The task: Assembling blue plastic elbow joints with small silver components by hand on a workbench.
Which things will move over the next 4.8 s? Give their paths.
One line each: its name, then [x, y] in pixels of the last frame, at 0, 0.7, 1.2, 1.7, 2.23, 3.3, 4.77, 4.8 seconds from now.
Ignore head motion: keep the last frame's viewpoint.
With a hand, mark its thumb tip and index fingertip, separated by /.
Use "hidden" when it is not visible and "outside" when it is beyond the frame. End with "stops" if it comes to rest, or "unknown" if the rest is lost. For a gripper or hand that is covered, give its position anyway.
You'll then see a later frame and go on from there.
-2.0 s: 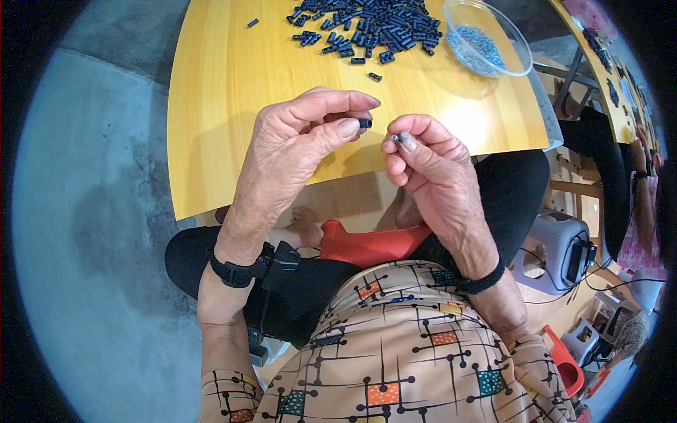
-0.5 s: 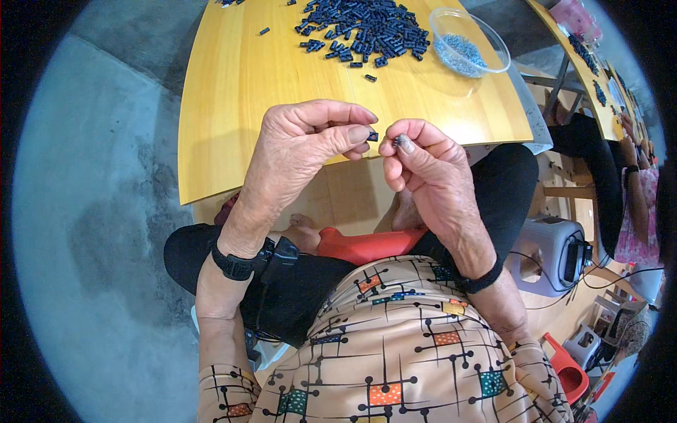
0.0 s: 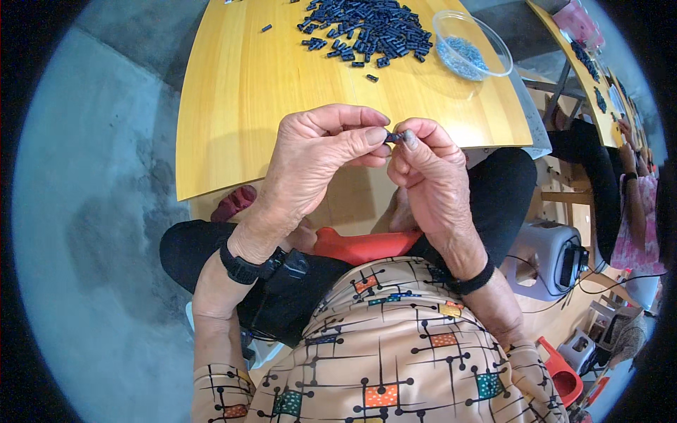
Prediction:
dark blue plastic joint housing: [388, 137] [389, 140] [391, 141] [397, 151] [386, 143] [377, 149] [357, 127] [357, 128]
small dark blue insert with ring end: [400, 137] [397, 144] [398, 145] hidden hidden hidden [372, 127] [372, 128]
left hand: [373, 130]/[381, 119] [373, 133]/[380, 121] [378, 135]/[384, 122] [385, 143]/[390, 130] [375, 135]/[383, 121] [368, 142]/[374, 131] [344, 132]/[349, 115] [345, 133]/[350, 115]
right hand: [409, 135]/[399, 131] [406, 146]/[406, 138] [405, 144]/[405, 133] [409, 142]/[395, 132] [405, 141]/[388, 129] [385, 147]/[379, 134] [381, 127]/[376, 120] [381, 127]/[376, 121]

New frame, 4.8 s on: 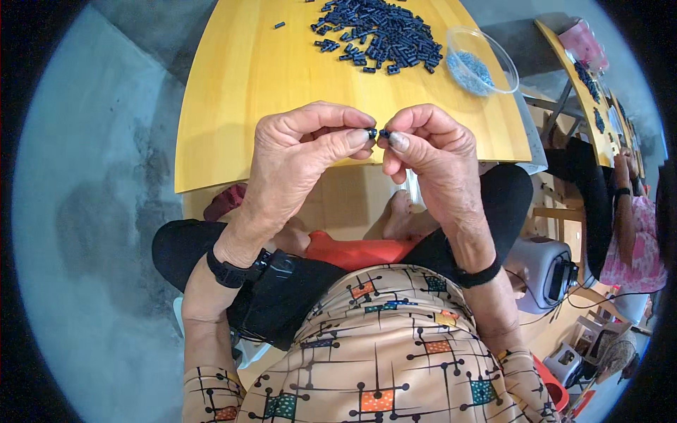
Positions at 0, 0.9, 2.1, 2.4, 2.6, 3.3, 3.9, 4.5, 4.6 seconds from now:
small dark blue insert with ring end: [385, 134] [381, 143] [372, 146] [376, 147] [376, 148] [372, 144] [375, 147] [388, 148] [389, 148]
left hand: [358, 137]/[364, 120] [365, 146]/[368, 134] [357, 144]/[361, 135] [356, 141]/[359, 123] [357, 144]/[359, 125] [357, 144]/[361, 123] [360, 145]/[362, 129] [365, 139]/[370, 133] [366, 139]/[372, 134]
right hand: [394, 135]/[389, 128] [388, 145]/[389, 142] [381, 142]/[374, 146] [389, 141]/[376, 141] [388, 145]/[375, 143] [380, 144]/[376, 143] [386, 149]/[378, 142] [401, 149]/[392, 144] [402, 150]/[394, 145]

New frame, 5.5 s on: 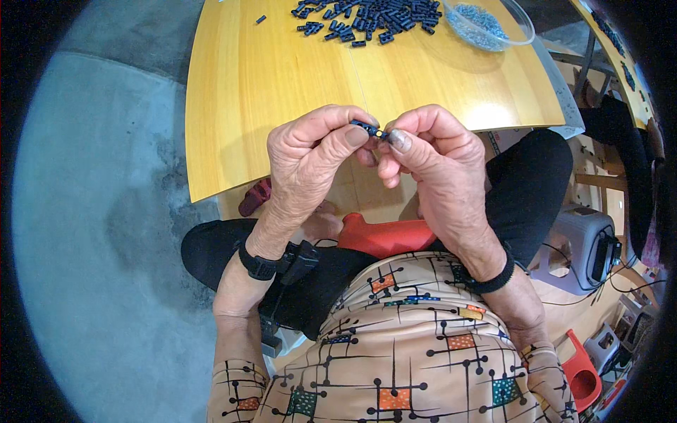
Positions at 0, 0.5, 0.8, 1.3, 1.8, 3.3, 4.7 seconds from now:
dark blue plastic joint housing: [364, 127] [365, 133] [373, 147] [379, 167] [390, 176] [449, 242] [415, 214]
left hand: [362, 131]/[368, 120] [368, 137]/[370, 127] [379, 153]/[380, 137] [378, 182]/[386, 163] [389, 187]/[401, 154] [441, 254]/[453, 221] [407, 228]/[417, 207]
right hand: [397, 134]/[389, 133] [385, 138]/[383, 133] [389, 149]/[383, 123] [394, 185]/[365, 131] [408, 216]/[373, 144] [461, 266]/[434, 207] [425, 245]/[387, 181]

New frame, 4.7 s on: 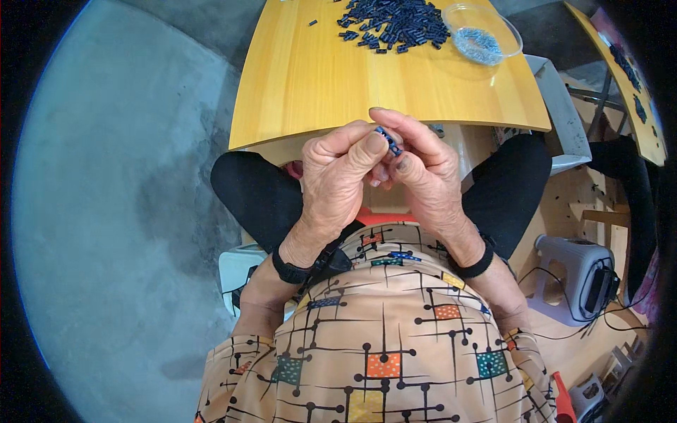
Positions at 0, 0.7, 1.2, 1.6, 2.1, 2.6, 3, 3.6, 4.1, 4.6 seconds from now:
dark blue plastic joint housing: [387, 140] [396, 158] [408, 167] [401, 171] [397, 151] [398, 152] [385, 129] [383, 130] [547, 128] hidden
left hand: [376, 139]/[391, 139] [384, 157]/[399, 146] [393, 168]/[404, 160] [388, 177]/[400, 163] [381, 156]/[398, 151] [381, 159]/[395, 152] [375, 142]/[386, 137] [370, 144]/[377, 136] [425, 141]/[436, 155] [359, 62]/[364, 58]
right hand: [391, 160]/[373, 122] [401, 192]/[372, 125] [392, 209]/[377, 161] [378, 212]/[370, 166] [402, 184]/[362, 136] [394, 184]/[369, 155] [389, 137]/[365, 143] [379, 135]/[362, 138] [543, 125]/[532, 106] [568, 107]/[570, 107]

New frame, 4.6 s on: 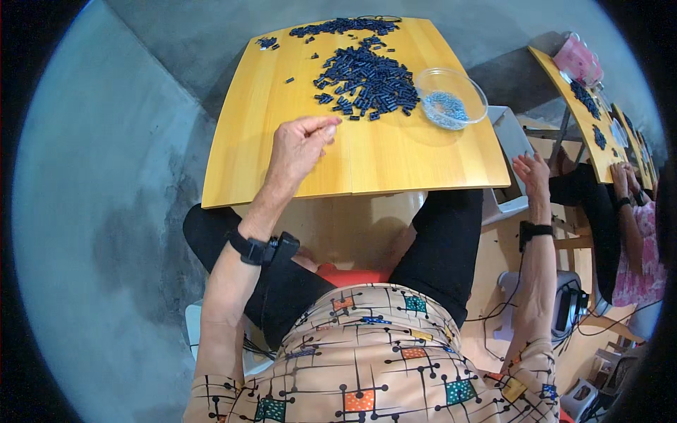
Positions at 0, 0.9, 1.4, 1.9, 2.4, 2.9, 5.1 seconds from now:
bunch of loose dark blue plastic parts: [341, 79] [341, 79] [341, 79] [341, 79] [336, 74] [345, 83] [329, 89]
left hand: [333, 130]/[337, 125] [328, 122]/[334, 107] [333, 133]/[340, 115] [304, 105]/[311, 88] [328, 65]/[341, 55] [337, 85]/[353, 77] [331, 103]/[319, 70]
right hand: [525, 154]/[528, 152] [399, 158]/[395, 131] [398, 162]/[396, 131] stops

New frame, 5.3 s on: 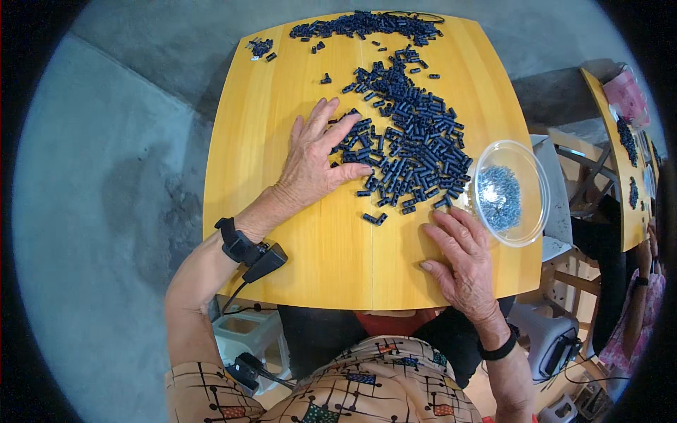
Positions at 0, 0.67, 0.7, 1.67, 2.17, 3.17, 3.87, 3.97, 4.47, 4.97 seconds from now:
bunch of loose dark blue plastic parts: [354, 140] [347, 132] [346, 133] [351, 116] [358, 111] [360, 170] [348, 185] [350, 186] [351, 203] [350, 194]
left hand: [366, 173]/[354, 118] [342, 160]/[350, 143] [340, 161]/[347, 143] [324, 123]/[328, 114] [367, 108]/[360, 81] [364, 164]/[365, 154] [323, 165]/[308, 134] [338, 169]/[323, 134] [386, 276]/[389, 211] [345, 217]/[331, 180]

